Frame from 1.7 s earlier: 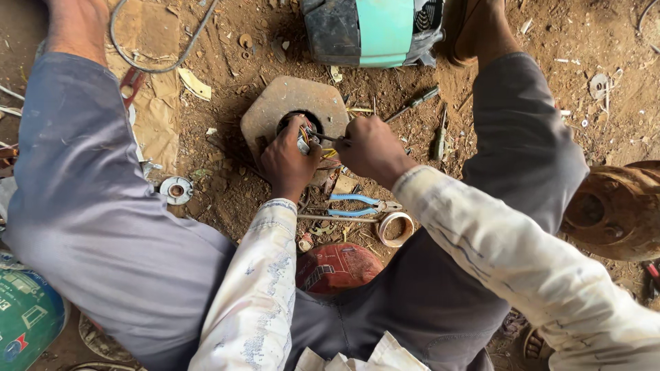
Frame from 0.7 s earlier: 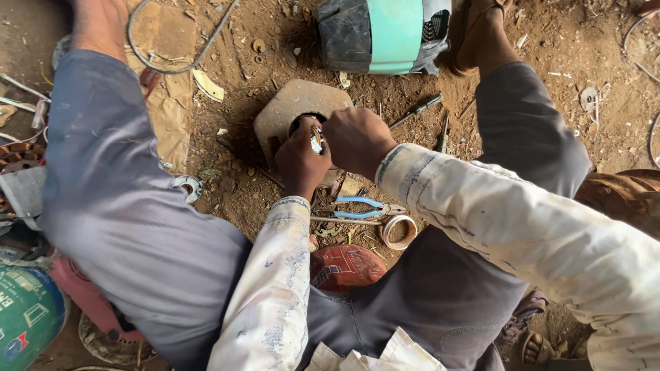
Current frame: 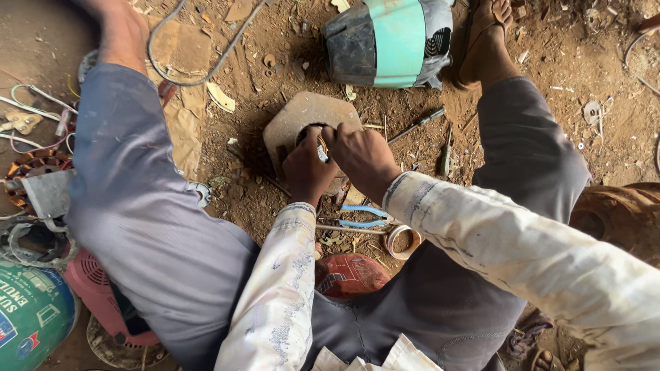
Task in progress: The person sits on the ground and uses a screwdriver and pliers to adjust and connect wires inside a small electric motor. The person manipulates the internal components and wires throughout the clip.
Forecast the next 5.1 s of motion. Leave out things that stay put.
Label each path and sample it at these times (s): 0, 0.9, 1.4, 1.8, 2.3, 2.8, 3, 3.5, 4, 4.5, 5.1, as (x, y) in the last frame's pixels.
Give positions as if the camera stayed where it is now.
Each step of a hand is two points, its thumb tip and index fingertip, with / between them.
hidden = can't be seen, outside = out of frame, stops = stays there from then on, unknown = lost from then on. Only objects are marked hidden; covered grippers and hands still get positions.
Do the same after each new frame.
dark-handled screwdriver: (335, 139) (361, 150) (365, 152) (372, 158) (355, 131) (339, 122) (336, 122) (333, 121) (333, 122) (341, 110) (334, 123)
right hand: (350, 153)/(347, 137) (360, 147)/(358, 147) (341, 146)/(346, 147) (348, 143)/(355, 144) (352, 140)/(356, 144) (330, 135)/(335, 135) (333, 134)/(337, 134) (333, 131)/(339, 131) (330, 126)/(332, 128) stops

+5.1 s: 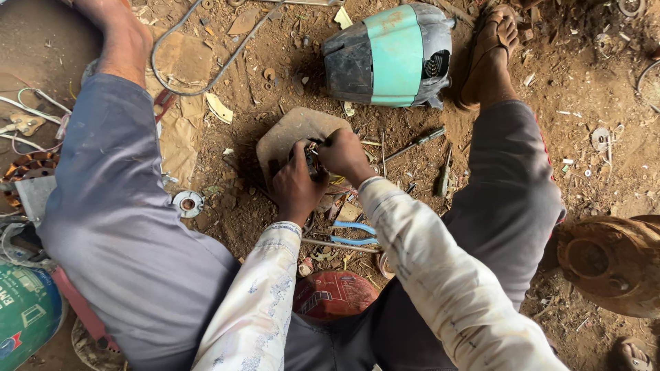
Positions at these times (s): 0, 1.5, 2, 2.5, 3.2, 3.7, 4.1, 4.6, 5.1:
dark-handled screwdriver: (326, 142) (329, 129) (337, 133) (327, 136) (330, 134) (329, 137) (330, 140) (342, 138) (340, 135)
left hand: (326, 170)/(307, 143) (324, 168)/(305, 129) (321, 159)/(316, 141) (329, 170)/(312, 146) (322, 190)/(298, 157) (327, 188)/(308, 163) (330, 188)/(308, 160) (327, 185)/(307, 157) (343, 185)/(316, 150)
right hand: (322, 142)/(328, 147) (323, 148)/(328, 143) (325, 147)/(328, 146) (320, 152)/(329, 147) (321, 155)/(331, 148) (321, 152)/(334, 146) (322, 153)/(328, 148) (336, 150)/(334, 143) (323, 148)/(332, 148)

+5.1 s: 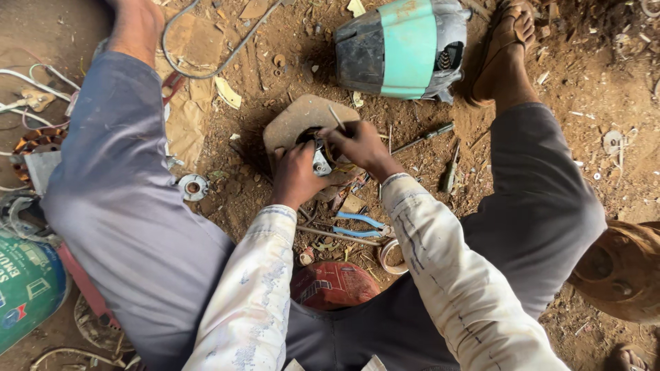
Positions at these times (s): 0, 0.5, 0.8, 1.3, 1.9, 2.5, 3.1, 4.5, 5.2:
small electric motor with coloured wires: (321, 159) (320, 163) (334, 186) (356, 198) (364, 189) (356, 198) (372, 194) (371, 204) (368, 199)
dark-handled screwdriver: (343, 128) (362, 139) (399, 163) (381, 178) (387, 175) (392, 174) stops
left hand: (345, 178)/(319, 142) (319, 187)/(312, 166) (328, 210)/(332, 160) (335, 188)/(321, 161) (346, 179)/(341, 143) (343, 231)/(346, 213) (350, 207)/(352, 176) (370, 220)/(365, 188) (377, 198)/(370, 193)
right hand: (326, 140)/(335, 141) (340, 147)/(351, 163) (372, 172)/(371, 176) (367, 188)/(364, 187) (369, 177)/(388, 183) (371, 188)/(374, 183) (383, 172)/(383, 175) (384, 192)/(385, 184) (384, 194)/(384, 181)

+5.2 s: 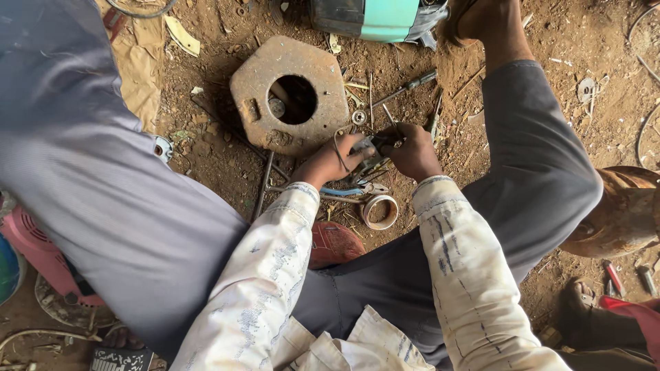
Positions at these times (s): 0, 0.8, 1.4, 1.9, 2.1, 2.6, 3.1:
small electric motor with coloured wires: (365, 154) (350, 162) (344, 162) (346, 173) (351, 174) (331, 194) (269, 128)
dark-handled screwdriver: (395, 126) (379, 146) (368, 145) (368, 149) (375, 138) (414, 107) (381, 141)
left hand: (375, 152)/(367, 147) (352, 172)/(349, 152) (348, 168)/(342, 158) (355, 150)/(340, 165) (356, 155)/(342, 168) (343, 164)/(316, 175) (273, 92)/(244, 129)
right hand: (382, 148)/(383, 134) (363, 162)/(370, 149) (357, 155)/(365, 151) (364, 166)/(362, 162) (373, 148)/(368, 151) (394, 112)/(393, 112) (363, 141)/(358, 149)

